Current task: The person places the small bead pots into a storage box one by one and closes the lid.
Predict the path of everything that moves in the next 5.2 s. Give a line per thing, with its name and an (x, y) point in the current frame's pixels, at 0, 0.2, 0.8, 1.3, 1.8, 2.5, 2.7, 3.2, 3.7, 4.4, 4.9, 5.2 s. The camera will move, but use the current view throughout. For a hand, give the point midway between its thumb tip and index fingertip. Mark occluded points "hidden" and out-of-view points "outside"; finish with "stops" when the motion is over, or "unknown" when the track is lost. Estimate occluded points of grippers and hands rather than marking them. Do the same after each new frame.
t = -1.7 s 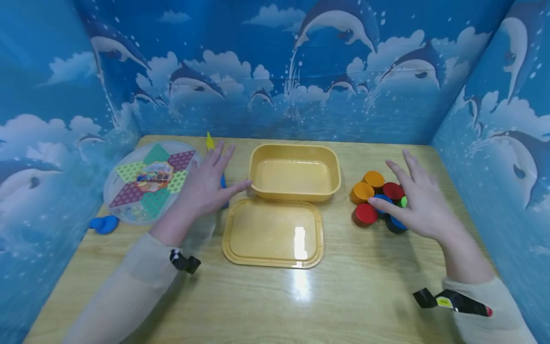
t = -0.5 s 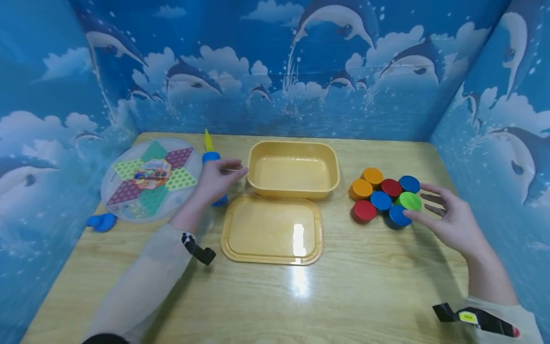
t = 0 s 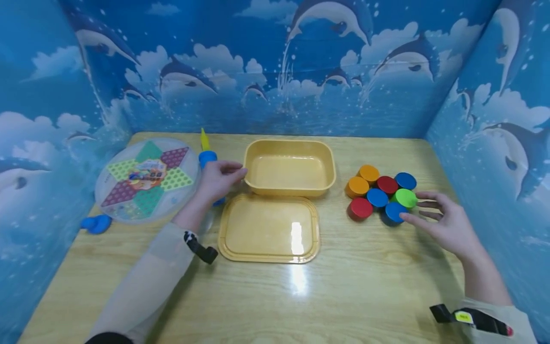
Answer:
green-lidded bead pot: (406, 200) (406, 200) (405, 199) (408, 198) (406, 200) (412, 201) (410, 199) (411, 200) (415, 195) (404, 174) (378, 162) (359, 157)
right hand: (410, 204) (413, 199) (408, 197) (410, 196) (405, 197) (410, 193) (410, 196) (409, 198) (414, 195) (401, 176) (374, 162) (356, 157)

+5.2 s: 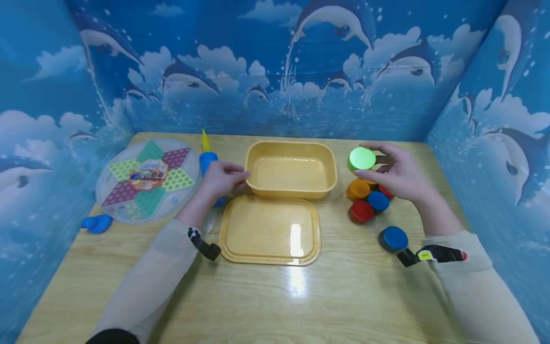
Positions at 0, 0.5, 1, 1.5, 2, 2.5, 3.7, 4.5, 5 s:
green-lidded bead pot: (362, 160) (332, 150) (303, 145) (276, 152) (265, 161) stops
right hand: (358, 160) (327, 151) (299, 146) (272, 153) (261, 161) (260, 161) (327, 171) (387, 210) (393, 230)

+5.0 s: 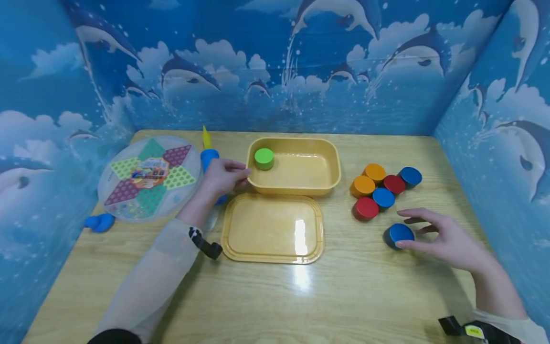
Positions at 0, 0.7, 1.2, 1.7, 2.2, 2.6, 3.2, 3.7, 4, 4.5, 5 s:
blue-lidded bead pot: (400, 236) (401, 236) (399, 221) (380, 193) (350, 173) (328, 162) (306, 152) (289, 156) (285, 157) stops
right hand: (398, 228) (395, 236) (393, 221) (375, 194) (345, 173) (323, 162) (300, 152) (284, 157) (280, 160) (277, 159) (288, 158)

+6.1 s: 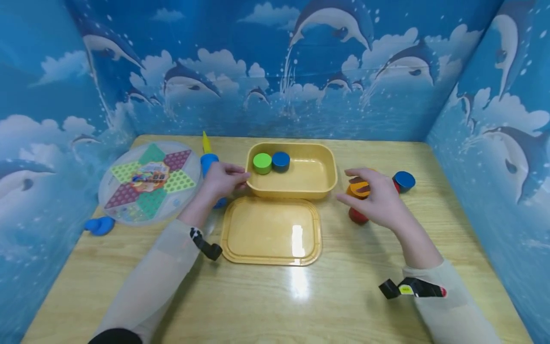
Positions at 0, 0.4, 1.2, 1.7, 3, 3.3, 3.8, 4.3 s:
blue-lidded bead pot: (403, 182) (403, 182) (403, 182) (403, 182) (389, 159) (368, 157) (335, 154) (308, 155)
right hand: (339, 184) (362, 195) (403, 190) (406, 180) (385, 159) (365, 156) (332, 152) (305, 155)

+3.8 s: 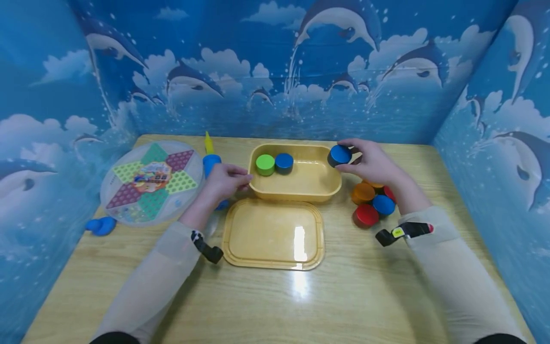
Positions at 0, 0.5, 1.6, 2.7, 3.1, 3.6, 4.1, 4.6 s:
blue-lidded bead pot: (339, 157) (312, 157) (301, 164) stops
red-lidded bead pot: (389, 193) (389, 193) (389, 193) (389, 193) (389, 193) (389, 193) (397, 192) (399, 181)
right hand: (337, 155) (309, 157) (303, 162) (377, 192) (401, 190) (396, 191) (393, 193) (398, 181)

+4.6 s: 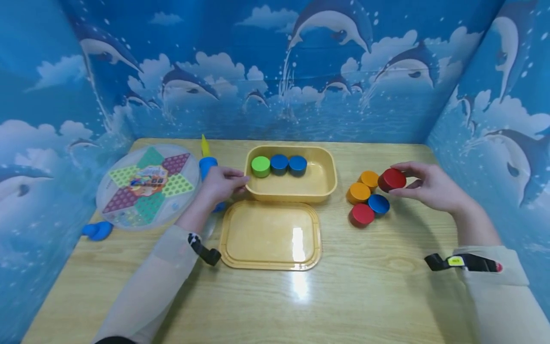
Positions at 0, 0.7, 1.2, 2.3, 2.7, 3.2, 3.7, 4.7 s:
red-lidded bead pot: (392, 181) (338, 164) (319, 162) (315, 166) stops
right hand: (391, 181) (336, 163) (316, 163) (313, 166) (326, 169) (354, 188) (380, 199) (378, 203)

